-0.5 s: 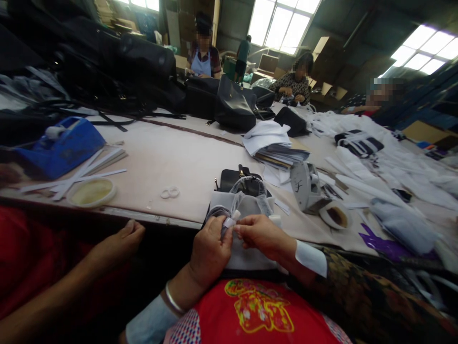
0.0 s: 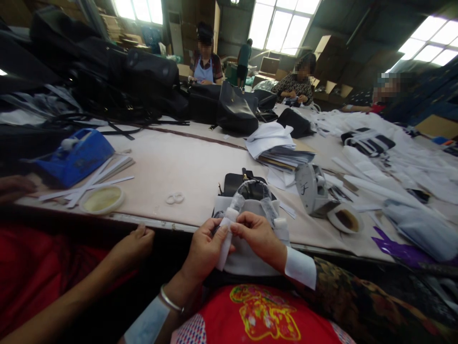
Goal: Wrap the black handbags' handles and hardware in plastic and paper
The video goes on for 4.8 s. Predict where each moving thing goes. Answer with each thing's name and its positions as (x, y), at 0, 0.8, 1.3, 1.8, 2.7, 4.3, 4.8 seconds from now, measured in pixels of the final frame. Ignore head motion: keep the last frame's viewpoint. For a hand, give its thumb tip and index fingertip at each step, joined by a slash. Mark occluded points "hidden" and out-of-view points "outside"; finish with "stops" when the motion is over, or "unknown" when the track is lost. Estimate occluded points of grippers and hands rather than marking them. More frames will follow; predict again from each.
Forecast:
black handbag: (248, 229) (250, 228) (257, 231) (254, 234) (255, 233) (259, 242) (261, 244)
pair of small white rings: (175, 199) (175, 199) (175, 199) (175, 199) (175, 199) hidden (129, 279)
left hand: (229, 225)/(228, 224) (240, 231)/(231, 228) (236, 224)/(231, 222) (220, 237)/(213, 236) (265, 239)/(263, 208) (186, 199)/(186, 197) (127, 258)/(147, 262)
right hand: (230, 226)/(238, 229) (252, 230)/(247, 228) (299, 247)/(293, 246) (298, 257)/(278, 257) (285, 251)/(267, 253) (261, 246)/(252, 229) unknown

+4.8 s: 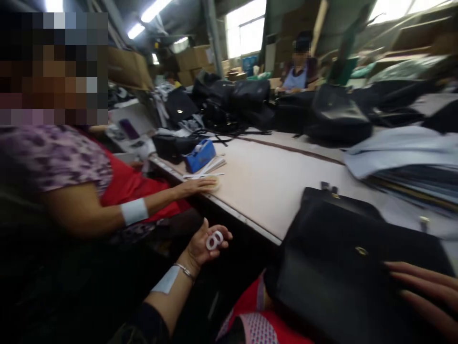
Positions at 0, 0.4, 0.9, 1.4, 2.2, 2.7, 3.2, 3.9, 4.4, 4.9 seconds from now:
black handbag: (353, 282) (355, 286) (357, 290) (353, 297) (371, 292) (386, 293) (421, 310) (405, 302) (423, 310) (411, 304)
left hand: (219, 225)/(227, 234) (187, 276)/(179, 277) (304, 234)/(296, 228) (294, 251)/(297, 271) outside/(442, 240) (445, 243)/(439, 251) (457, 260)/outside (449, 251)/(428, 250) outside (441, 253)/(444, 269)

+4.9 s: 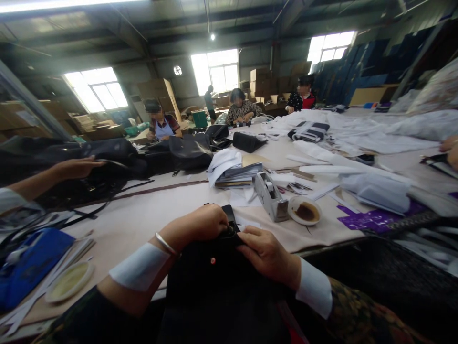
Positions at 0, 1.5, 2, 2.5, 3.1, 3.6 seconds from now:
black handbag: (218, 279) (202, 287) (197, 290) (196, 294) (195, 284) (195, 285)
left hand: (225, 230)/(229, 237) (222, 217)/(222, 230) (224, 239)/(222, 241) (192, 237)/(188, 244) (185, 235)/(185, 235) (204, 265)/(202, 239)
right hand: (240, 247)/(239, 253) (223, 232)/(227, 219) (223, 226)/(221, 216) (214, 228)/(215, 231) (192, 267)/(189, 249) (213, 289)/(205, 257)

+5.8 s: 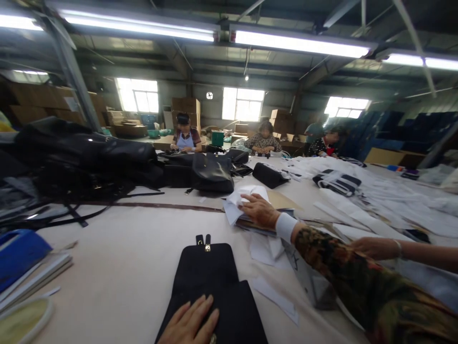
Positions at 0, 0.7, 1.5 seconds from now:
black handbag: (211, 301) outside outside
white wrapping paper sheet: (247, 199) (206, 342) outside
left hand: (205, 331)/(218, 313) (173, 312)/(180, 305) (168, 338)/(176, 341)
right hand: (246, 213)/(238, 210) outside outside

